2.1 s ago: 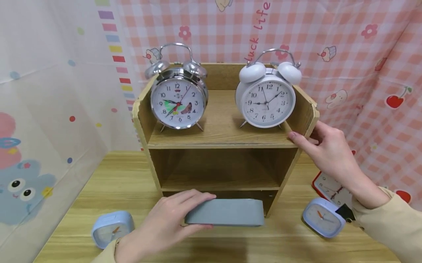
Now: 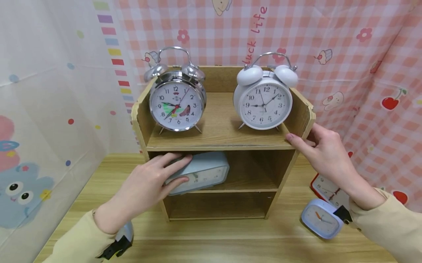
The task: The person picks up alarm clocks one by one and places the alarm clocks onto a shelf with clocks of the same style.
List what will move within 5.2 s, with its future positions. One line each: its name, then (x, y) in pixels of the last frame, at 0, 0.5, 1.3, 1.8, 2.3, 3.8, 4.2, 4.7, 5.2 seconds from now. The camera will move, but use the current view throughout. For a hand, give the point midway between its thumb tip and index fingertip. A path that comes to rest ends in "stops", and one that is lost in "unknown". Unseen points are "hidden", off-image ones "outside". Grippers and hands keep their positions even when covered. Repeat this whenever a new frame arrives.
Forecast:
gray-blue rectangular alarm clock: (196, 174) (197, 172) (196, 171) (192, 170) (189, 170) stops
left hand: (191, 168) (191, 163) (193, 166) (188, 162) (179, 160) (144, 150) (135, 124) (142, 111) (143, 110)
right hand: (285, 136) (286, 137) (285, 136) (285, 136) (286, 136) (307, 134) (321, 144) (328, 161) (332, 173)

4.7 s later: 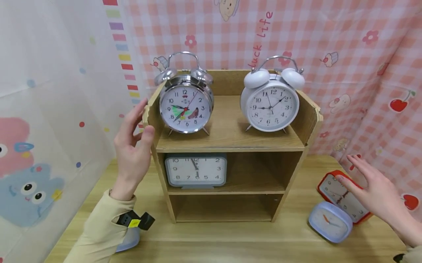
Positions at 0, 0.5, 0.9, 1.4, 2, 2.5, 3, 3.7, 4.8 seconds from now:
red rectangular alarm clock: (344, 197) (344, 197) (344, 197) (343, 196) (341, 196) (343, 184) (352, 177) (337, 191) (276, 194)
right hand: (335, 163) (339, 176) (340, 182) (340, 184) (340, 183) (345, 172) (362, 170) (352, 186) (297, 201)

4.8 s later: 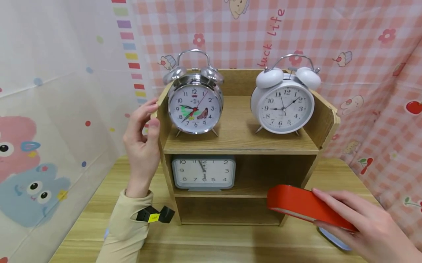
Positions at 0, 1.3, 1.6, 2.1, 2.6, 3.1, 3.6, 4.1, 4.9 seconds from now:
red rectangular alarm clock: (313, 208) (275, 183) (273, 180) (271, 179) (269, 177) (268, 175) stops
right hand: (311, 208) (267, 182) (265, 179) (265, 177) (263, 170) stops

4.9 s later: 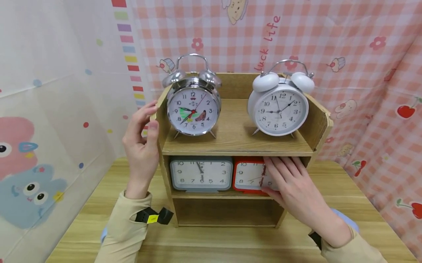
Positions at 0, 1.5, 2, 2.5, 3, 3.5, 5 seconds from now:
small light-blue square alarm clock: (336, 229) (336, 229) (336, 229) (336, 229) (336, 229) (336, 229) (326, 228)
right hand: (258, 170) (298, 202) (317, 204) (318, 202) (322, 208) (326, 212) (311, 219)

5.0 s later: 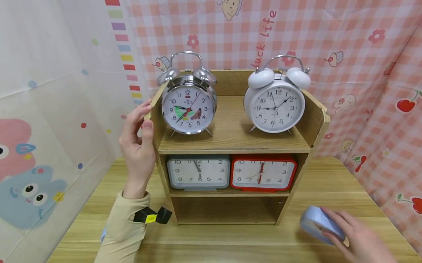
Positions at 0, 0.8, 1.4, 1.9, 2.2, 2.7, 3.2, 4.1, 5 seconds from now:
small light-blue square alarm clock: (322, 225) (285, 234) (260, 233) (245, 230) (237, 228) (223, 225) (209, 220) (200, 212) (200, 210)
right hand: (311, 216) (280, 230) (256, 230) (242, 225) (233, 223) (220, 220) (206, 216) (197, 207) (199, 205)

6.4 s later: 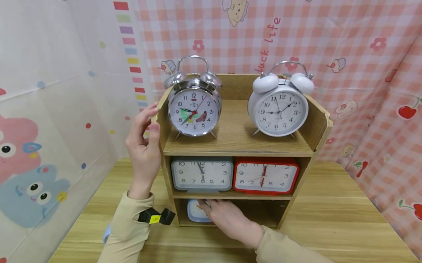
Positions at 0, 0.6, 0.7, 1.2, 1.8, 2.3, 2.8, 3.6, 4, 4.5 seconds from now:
left hand: (160, 116) (159, 116) (160, 116) (159, 116) (159, 118) (149, 128) (149, 153) (141, 188) (138, 203) (134, 216)
right hand: (201, 202) (202, 202) (202, 203) (201, 215) (211, 226) (233, 207) (268, 174) (317, 127) (309, 129) (307, 132)

